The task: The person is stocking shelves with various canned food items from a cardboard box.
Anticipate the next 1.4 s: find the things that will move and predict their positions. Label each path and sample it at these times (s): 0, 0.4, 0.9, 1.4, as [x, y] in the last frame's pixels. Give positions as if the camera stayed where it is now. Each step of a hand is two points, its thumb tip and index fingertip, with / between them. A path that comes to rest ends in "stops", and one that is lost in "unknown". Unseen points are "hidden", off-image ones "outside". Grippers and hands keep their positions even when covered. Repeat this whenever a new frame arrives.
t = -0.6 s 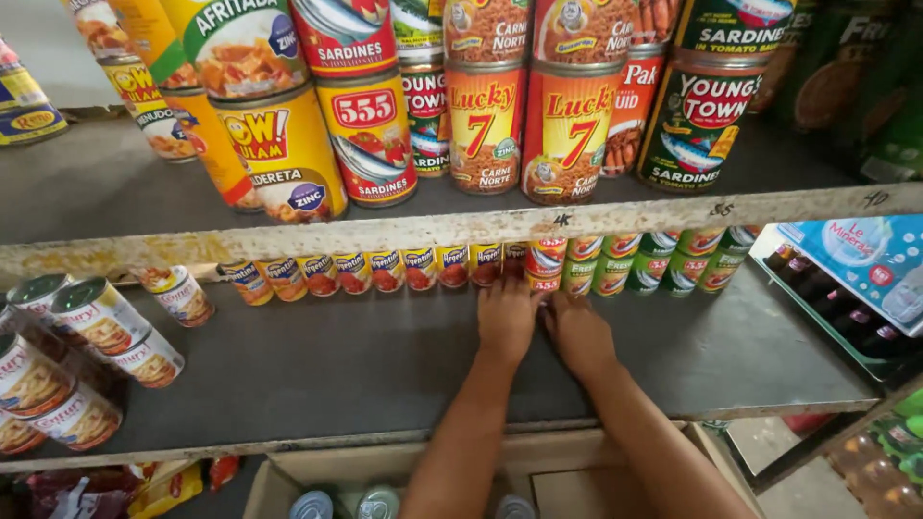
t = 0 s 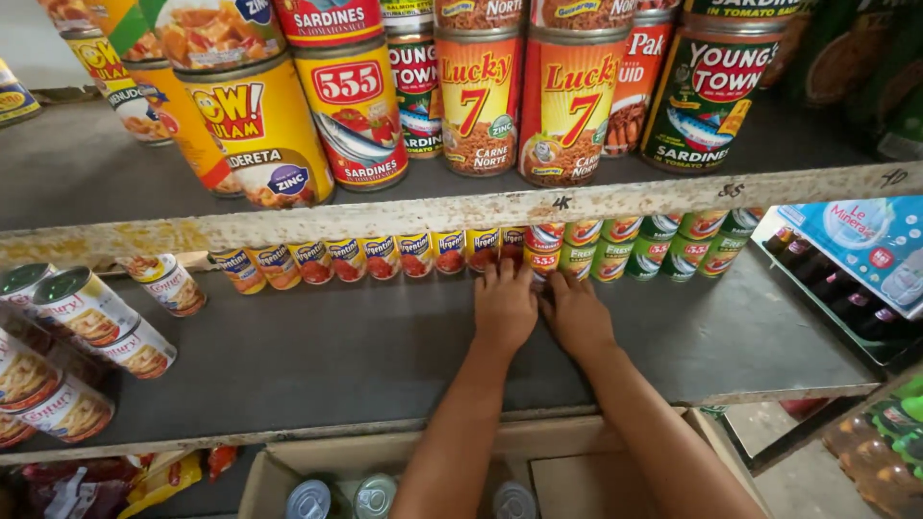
left hand: [532, 293]/[525, 266] [529, 299]/[529, 266] [531, 283]/[542, 251] outside/[465, 504]
right hand: [539, 300]/[550, 276] [538, 301]/[550, 273] [545, 280]/[559, 269] [517, 427]/[513, 404]

